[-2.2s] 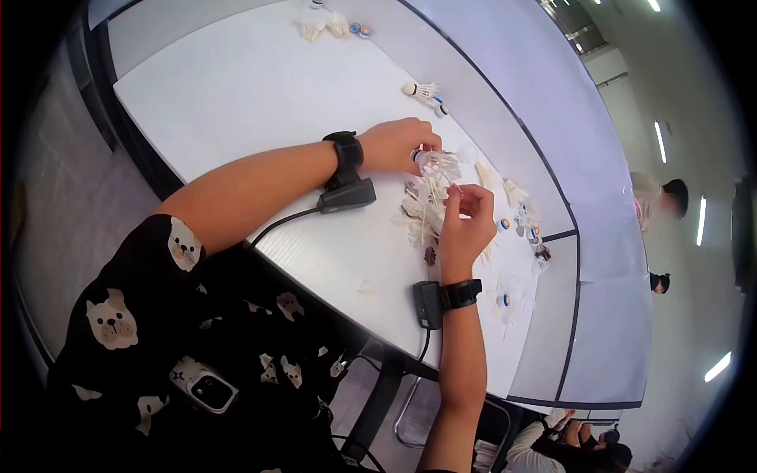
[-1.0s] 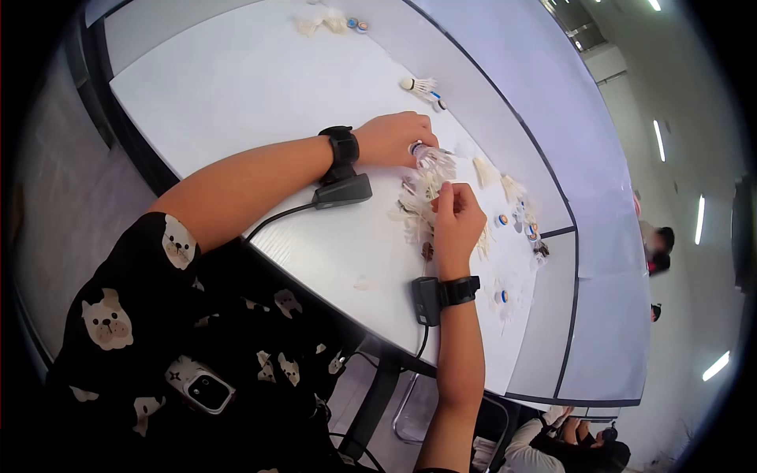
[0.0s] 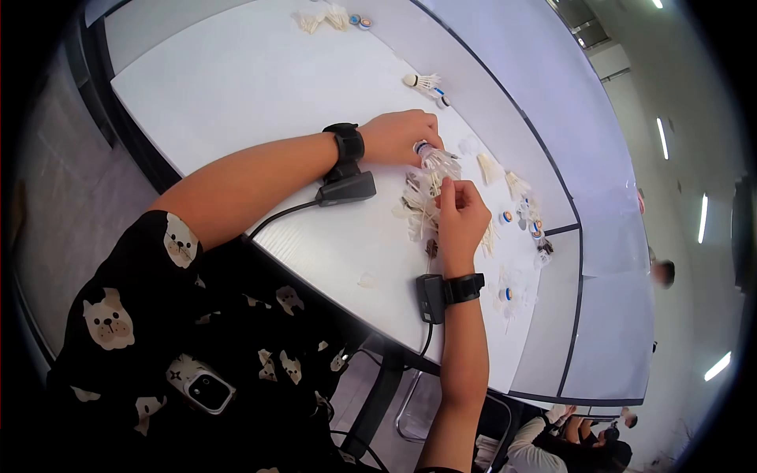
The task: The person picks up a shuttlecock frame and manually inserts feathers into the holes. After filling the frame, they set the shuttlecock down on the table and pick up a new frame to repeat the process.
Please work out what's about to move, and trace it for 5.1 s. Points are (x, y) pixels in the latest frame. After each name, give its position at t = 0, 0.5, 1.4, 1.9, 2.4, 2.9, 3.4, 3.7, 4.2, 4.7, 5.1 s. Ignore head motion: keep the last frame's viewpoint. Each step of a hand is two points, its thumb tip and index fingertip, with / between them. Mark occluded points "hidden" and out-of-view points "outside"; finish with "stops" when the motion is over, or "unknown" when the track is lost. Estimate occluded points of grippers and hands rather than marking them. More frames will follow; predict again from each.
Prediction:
shuttlecock frame with blue band and feathers: (435, 158) (435, 158) (439, 152) (435, 130) (430, 121) (429, 132) (425, 142) (423, 155) (425, 183) (417, 195) (419, 205)
white feather: hidden hidden hidden hidden (451, 203) (460, 197) (469, 201) (468, 199) (451, 229) (465, 230) (471, 234)
left hand: (418, 164)/(434, 155) (419, 164)/(436, 155) (424, 162)/(434, 147) (425, 152)/(427, 125) (424, 148)/(415, 129) (425, 160)/(418, 138) (432, 170)/(429, 165) (429, 179)/(422, 168) (424, 201)/(424, 185) (411, 214)/(418, 200) (417, 219)/(416, 202)
right hand: (447, 180)/(444, 193) (446, 181)/(444, 192) (448, 179)/(445, 187) (422, 213)/(433, 214) (447, 197)/(453, 197) (455, 195)/(457, 196) (469, 199)/(465, 200) (465, 198)/(461, 196) (439, 223)/(445, 208) (457, 225)/(470, 214) (462, 227)/(460, 223)

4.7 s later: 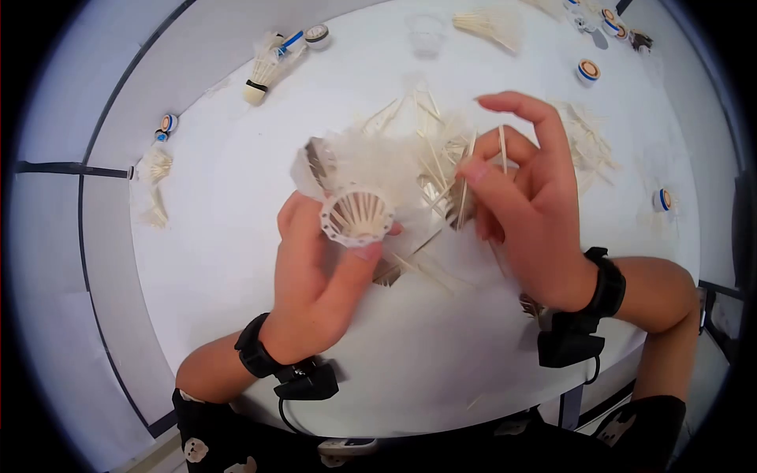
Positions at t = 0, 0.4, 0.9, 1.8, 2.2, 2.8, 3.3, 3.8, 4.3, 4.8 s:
shuttlecock frame with blue band and feathers: (355, 201) (372, 215) (381, 233) (387, 234) (387, 237) (392, 247) (394, 248) (393, 255) (395, 264) (393, 264)
brown feather: (459, 208) (459, 208) (454, 192) (475, 187) (504, 187) (481, 222) (472, 224) (464, 239) (444, 250) (441, 246)
white feather: (503, 151) (523, 144) (508, 159) hidden hidden hidden hidden hidden hidden hidden
left hand: (370, 247)/(368, 200) (383, 250)/(369, 207) (380, 274)/(365, 216) (383, 278)/(374, 228) (388, 273)/(370, 222) (400, 275)/(382, 225) (393, 278)/(379, 227) (403, 271)/(380, 224) (406, 272)/(385, 231) (408, 275)/(385, 232)
right hand: (474, 165)/(482, 104) (491, 147)/(481, 148) (486, 192)/(450, 166) (483, 196)/(467, 180) (485, 206)/(490, 175) (485, 232)/(481, 213) (484, 230)/(484, 211) (482, 241)/(478, 225) (457, 249)/(455, 238) (461, 245)/(464, 237)

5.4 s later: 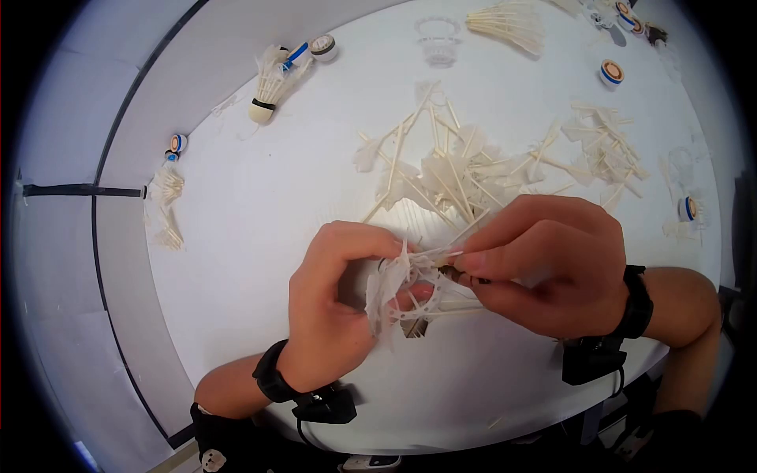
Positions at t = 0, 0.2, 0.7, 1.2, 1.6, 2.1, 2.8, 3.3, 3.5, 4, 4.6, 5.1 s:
shuttlecock frame with blue band and feathers: (402, 287) (404, 286) (404, 289) (405, 293) (403, 282) (435, 251) (443, 259) (431, 253) (435, 252) (443, 258) (433, 254) (404, 242)
brown feather: (454, 273) (449, 275) (445, 285) (440, 298) (441, 294) (471, 277) (508, 278) (496, 267) (507, 259) (496, 273) (457, 285) (450, 238)
left hand: (421, 292)/(397, 252) (420, 293)/(398, 254) (425, 295)/(400, 255) (414, 289)/(396, 253) (415, 289)/(416, 241) (399, 282)/(409, 217) (408, 286)/(420, 226) (405, 285)/(406, 220) (410, 283)/(411, 217) (404, 279)/(430, 220) (409, 287)/(420, 227) (410, 284)/(394, 234)
right hand: (477, 271)/(481, 269) (478, 274)/(473, 269) (474, 283)/(468, 280) (454, 299)/(464, 293) (464, 290)/(461, 283) (488, 274)/(452, 267) (521, 269)/(473, 275) (513, 257)/(469, 261) (524, 253)/(489, 253) (516, 268)/(467, 270) (471, 278)/(440, 266) (479, 228)/(457, 167)

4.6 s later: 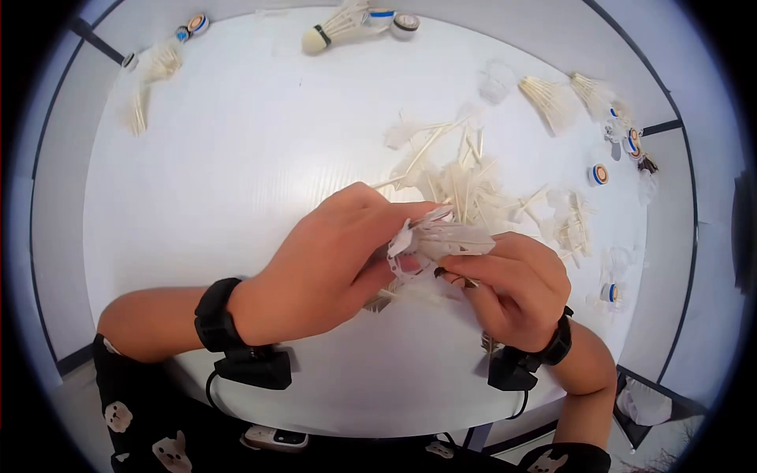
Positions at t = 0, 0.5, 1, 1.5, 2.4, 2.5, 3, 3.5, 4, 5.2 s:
shuttlecock frame with blue band and feathers: (426, 242) (408, 222) (419, 223) (378, 247) (414, 244) (413, 244) (409, 244) (408, 252) (407, 251) (425, 216)
brown feather: (451, 277) (450, 235) (456, 237) (455, 236) (455, 236) (456, 235) (453, 236) (450, 254) (446, 256) (469, 202)
white feather: hidden hidden hidden (490, 205) (520, 288) (513, 280) (504, 275) (475, 274) (462, 272) (503, 232)
left hand: (387, 263)/(427, 215) (398, 262)/(402, 212) (407, 269)/(406, 225) (398, 268)/(410, 225) (384, 265)/(402, 221) (375, 273)/(416, 218) (377, 277)/(409, 221) (392, 273)/(413, 226) (389, 270)/(408, 224) (392, 253)/(404, 191)
right hand: (456, 275)/(452, 257) (465, 236)/(482, 184) (480, 223)/(492, 214) (498, 225)/(507, 200) (499, 279)/(526, 274) (494, 273)/(520, 268) (494, 265)/(511, 262) (475, 271)/(487, 262) (467, 270)/(476, 263) (488, 236)/(476, 209)

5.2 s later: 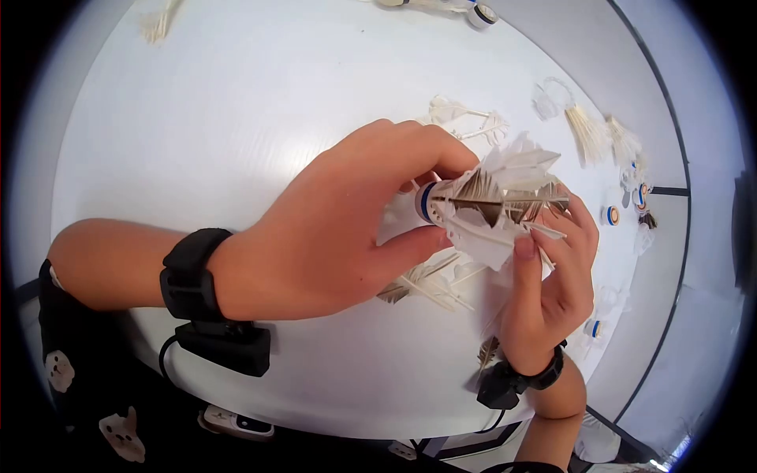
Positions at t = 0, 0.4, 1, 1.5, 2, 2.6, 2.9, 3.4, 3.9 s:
shuttlecock frame with blue band and feathers: (479, 207) (479, 215) (484, 215) (483, 218) (474, 228) (470, 240) (469, 242) (473, 238) (466, 246)
brown feather: (530, 203) (530, 225) (533, 222) (532, 221) (529, 242) (531, 252) (533, 238) (540, 240) (512, 254)
white feather: (538, 245) (544, 255) (551, 259) (519, 257) (510, 261) (501, 281) (499, 279) (515, 263) hidden
left hand: (426, 240)/(467, 173) (428, 241)/(473, 180) (418, 236)/(471, 179) (425, 238)/(471, 178) (417, 233)/(460, 195) (405, 229)/(462, 199) (399, 230)/(465, 204) (418, 243)/(469, 196) (424, 253)/(466, 198)
right hand: (518, 245)/(521, 214) (536, 240)/(536, 200) (588, 262)/(608, 204) (528, 275)/(532, 265) (500, 271)/(519, 273) (493, 271)/(510, 272) (497, 264)/(515, 261) (504, 263)/(525, 257) (488, 283)/(530, 274)

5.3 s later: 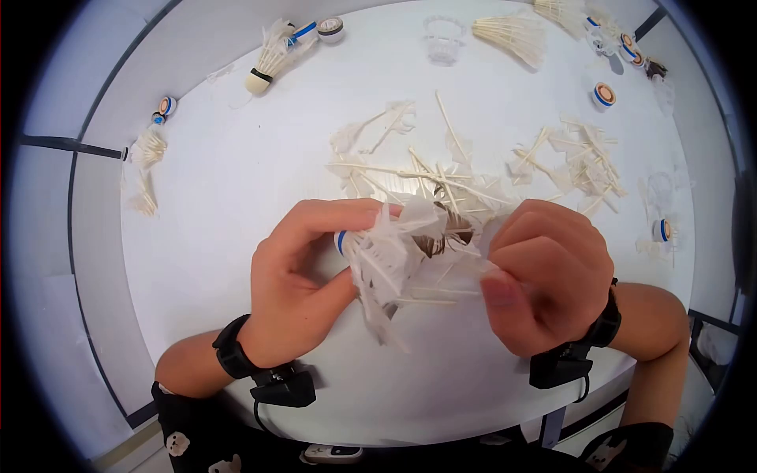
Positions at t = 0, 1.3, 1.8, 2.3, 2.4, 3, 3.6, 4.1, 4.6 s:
shuttlecock frame with blue band and feathers: (390, 251) (402, 253) (315, 153) (365, 180) (368, 190) (377, 224) (359, 274) (378, 261) (391, 272)
brown feather: (439, 239) (464, 234) (347, 115) (395, 153) (403, 158) (410, 206) (392, 244) (417, 236) (434, 237)
white feather: hidden hidden hidden hidden hidden (496, 193) (485, 241) (466, 322) (444, 288)
left hand: (377, 271)/(372, 220) (366, 273)/(376, 221) (320, 230)/(322, 168) (347, 245)/(340, 190) (351, 247)/(341, 193) (363, 263)/(346, 204) (378, 282)/(352, 250) (379, 276)/(366, 247) (373, 278)/(378, 252)
right hand: (471, 269)/(499, 275) (450, 265)/(465, 260) (452, 229)/(434, 183) (459, 209)/(447, 203) (469, 205)/(458, 199) (482, 191)/(468, 173) (497, 246)/(482, 239) (469, 339)/(480, 347) (467, 297)/(440, 307)

